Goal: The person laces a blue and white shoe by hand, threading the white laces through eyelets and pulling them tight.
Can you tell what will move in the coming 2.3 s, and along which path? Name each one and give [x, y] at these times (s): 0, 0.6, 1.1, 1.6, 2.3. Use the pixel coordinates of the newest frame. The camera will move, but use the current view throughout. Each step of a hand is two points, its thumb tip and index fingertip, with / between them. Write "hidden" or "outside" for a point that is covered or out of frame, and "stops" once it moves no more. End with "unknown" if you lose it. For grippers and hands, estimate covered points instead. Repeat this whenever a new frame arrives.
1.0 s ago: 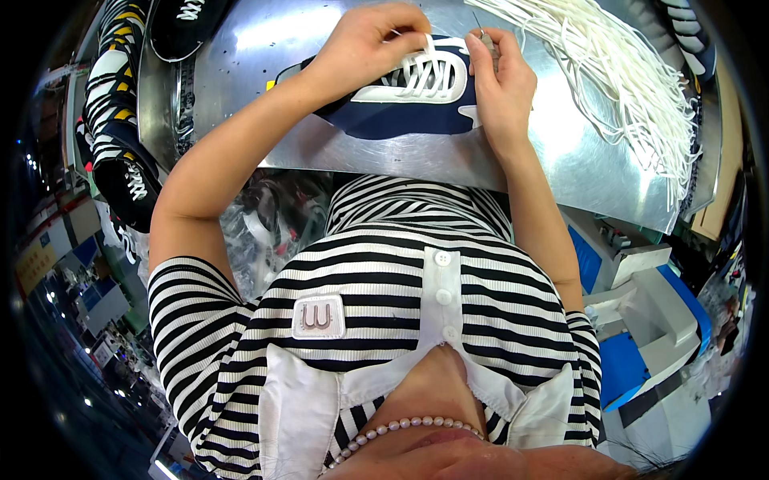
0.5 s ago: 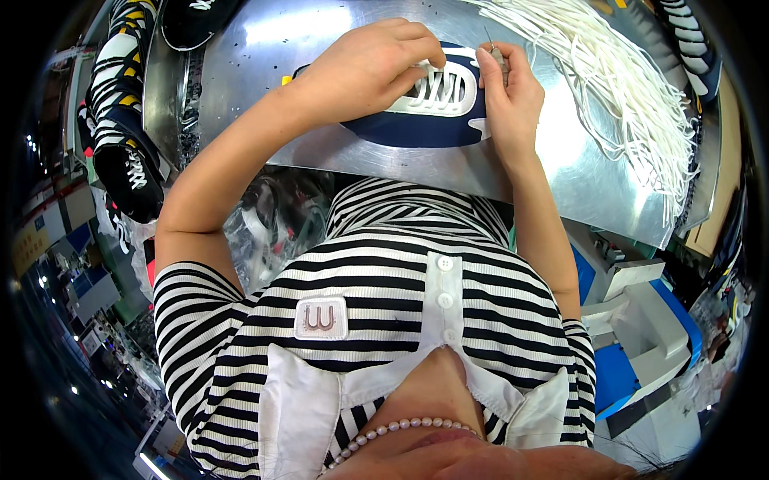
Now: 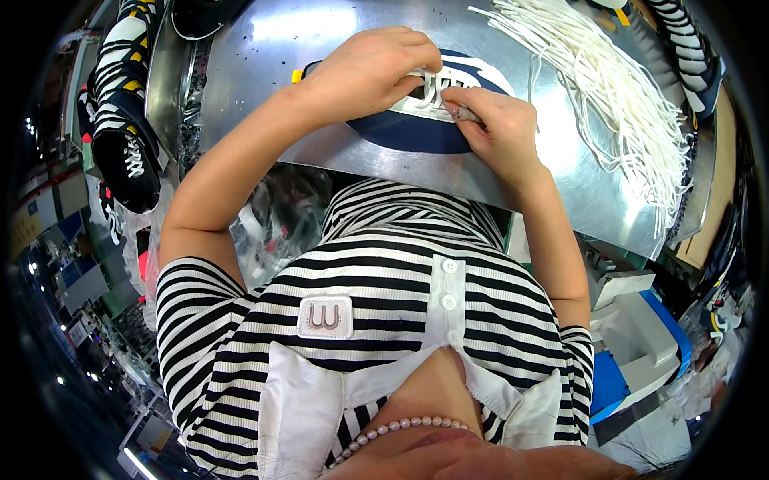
small lacing awl: [466, 114] [467, 123] [482, 101] [477, 105] [496, 78]
left hand: [415, 78]/[431, 65] [424, 68]/[430, 60] [422, 70]/[433, 60] [408, 97]/[412, 76] [398, 85]/[399, 70]
right hand: [457, 111]/[448, 92] [451, 112]/[449, 103] [457, 96]/[458, 82] [449, 103]/[453, 86] [473, 70]/[467, 65]

